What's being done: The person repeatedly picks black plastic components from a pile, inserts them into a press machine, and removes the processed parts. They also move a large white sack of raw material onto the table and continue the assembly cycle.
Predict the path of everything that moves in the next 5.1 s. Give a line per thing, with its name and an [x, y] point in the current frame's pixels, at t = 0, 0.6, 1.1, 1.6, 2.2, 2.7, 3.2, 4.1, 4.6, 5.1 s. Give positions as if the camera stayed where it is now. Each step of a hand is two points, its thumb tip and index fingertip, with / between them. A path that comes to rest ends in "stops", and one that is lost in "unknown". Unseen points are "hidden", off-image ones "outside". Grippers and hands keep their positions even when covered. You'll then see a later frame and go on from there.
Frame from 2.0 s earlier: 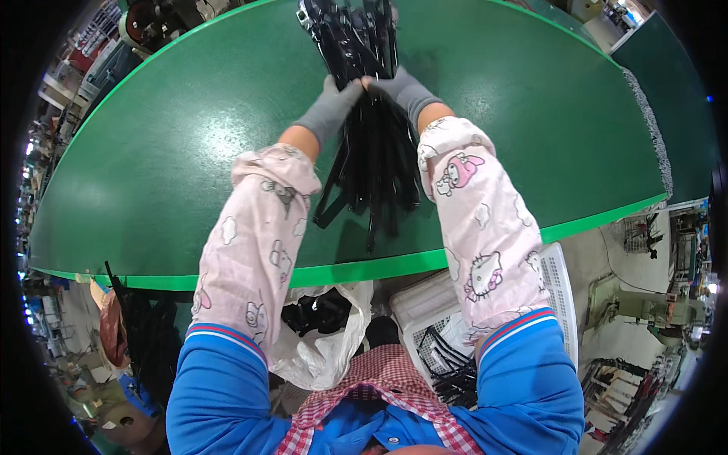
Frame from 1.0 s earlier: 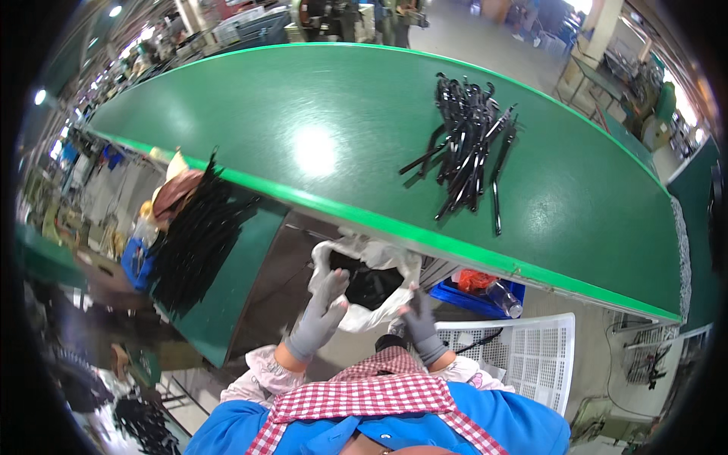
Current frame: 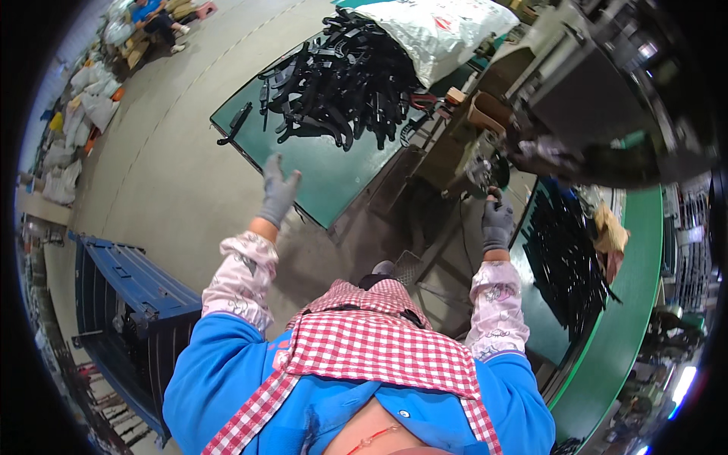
short curved black plastic part: [237, 122] [242, 123] [327, 146] [476, 241] [514, 256] [509, 237] [475, 191] [499, 141] [496, 149] [486, 150]
long bent black rod: hidden hidden hidden hidden hidden [537, 259] [504, 238] [514, 191] [506, 193] [500, 188]
left hand: [297, 171]/[279, 153] [244, 135]/[234, 137] [324, 160]/[327, 152] [445, 249]/[445, 235] [474, 267]/[478, 247] [462, 247]/[477, 225] [434, 214]/[453, 186] [471, 158]/[476, 141] [468, 162]/[471, 146] [465, 158]/[472, 143]
right hand: [491, 195]/[491, 191] [498, 188]/[501, 185] [500, 170]/[494, 179] [517, 212]/[521, 206] [535, 276]/[539, 268] [539, 263]/[543, 255] [510, 251]/[512, 237] [514, 197]/[522, 193] [506, 195]/[515, 201] [507, 190]/[506, 217]

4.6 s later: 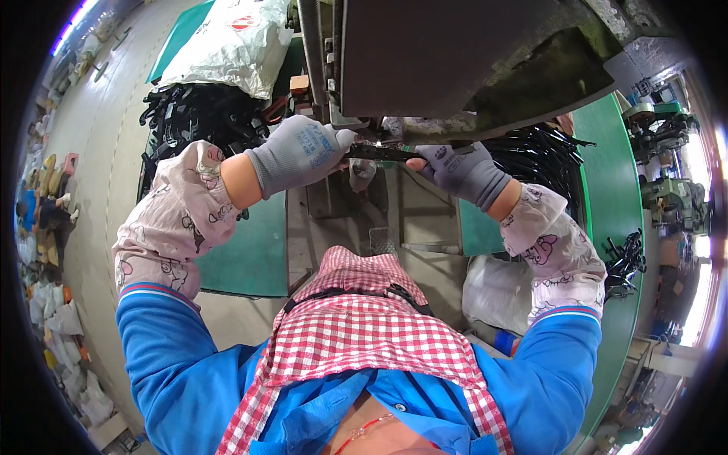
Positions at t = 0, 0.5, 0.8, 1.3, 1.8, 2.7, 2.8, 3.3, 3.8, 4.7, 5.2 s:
short curved black plastic part: [354, 150] [349, 144] [352, 138] [356, 140] [350, 144] [361, 152] [361, 151] [357, 143] [348, 145] [357, 150] [338, 130]
long bent black rod: [407, 157] [398, 158] [397, 156] [399, 160] [397, 169] [396, 163] [397, 161] [411, 153] [397, 156] [404, 159] [417, 215]
left hand: [345, 162]/[337, 143] [341, 156]/[339, 133] [332, 144]/[338, 127] [326, 144]/[330, 134] [339, 160]/[330, 140] [353, 152]/[355, 136] [347, 154]/[349, 136] [346, 156]/[345, 135] [343, 163]/[329, 145] [346, 158]/[338, 144] [372, 189]/[363, 155]
right hand: [408, 162]/[423, 153] [404, 158]/[424, 176] [405, 155]/[424, 181] [405, 158]/[423, 168] [396, 175]/[417, 180] [399, 171]/[420, 178] [400, 166]/[419, 186] [407, 163]/[430, 153] [398, 161]/[418, 165] [401, 168]/[422, 164] [402, 150]/[402, 151]

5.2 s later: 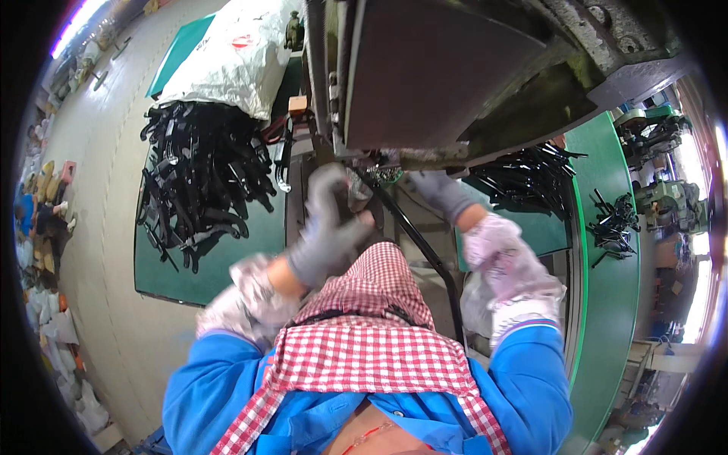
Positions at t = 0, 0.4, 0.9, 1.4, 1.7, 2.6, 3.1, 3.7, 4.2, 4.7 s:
short curved black plastic part: [339, 154] [355, 154] [167, 266] [162, 273] stops
long bent black rod: [416, 237] [416, 232] [225, 274] [252, 280] stops
short curved black plastic part: hidden hidden hidden hidden [226, 248] [384, 262] [365, 251] [346, 195] [352, 171] [337, 145]
long bent black rod: hidden hidden hidden hidden hidden [489, 184] [450, 225] [392, 191] [390, 178] [421, 235]
left hand: [373, 212]/[364, 178] [443, 251]/[444, 256] [219, 260]/[224, 259] [215, 217]/[213, 221] [232, 242]/[218, 234] [412, 268]/[399, 254] [379, 267]/[375, 233] [331, 214]/[330, 187] [343, 185]/[350, 160] [429, 256]/[434, 248]
right hand: [400, 172]/[400, 172] [389, 154]/[397, 147] [404, 161]/[403, 152] [368, 179]/[372, 170] [351, 169]/[349, 159] [486, 193]/[482, 180] [452, 234]/[451, 214] [395, 203]/[401, 182] [393, 184]/[407, 191] [385, 156]/[393, 151]

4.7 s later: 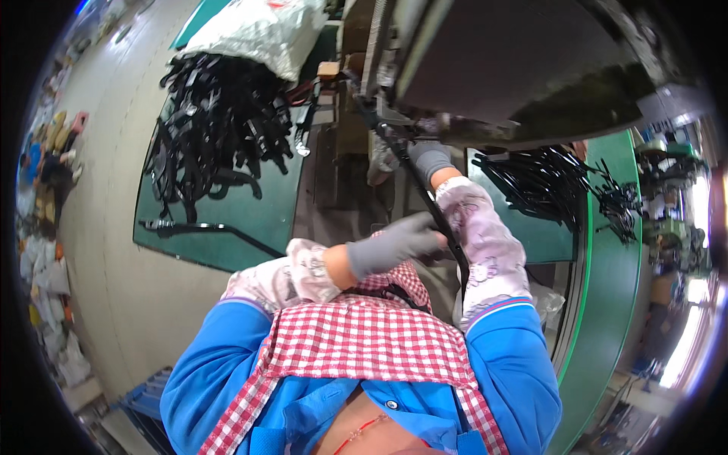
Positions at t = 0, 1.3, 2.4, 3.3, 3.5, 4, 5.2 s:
short curved black plastic part: [366, 111] [163, 221] [163, 221] [163, 221] [163, 221] hidden hidden
long bent black rod: [438, 216] [258, 238] stops
short curved black plastic part: hidden [245, 186] [315, 267] [370, 230] [368, 211] [382, 142] [377, 145]
long bent black rod: hidden hidden hidden [429, 221] [405, 207] [417, 149] [419, 154]
left hand: [444, 238]/[449, 232] [234, 179]/[229, 179] [296, 253]/[311, 241] [367, 247]/[367, 216] [364, 229]/[354, 207] [372, 151]/[376, 127] [367, 157]/[372, 132]
right hand: [408, 134]/[415, 131] [419, 149]/[419, 139] [494, 185]/[502, 175] [438, 230]/[434, 205] [413, 220]/[417, 196] [424, 162]/[428, 143] [415, 162]/[419, 149]

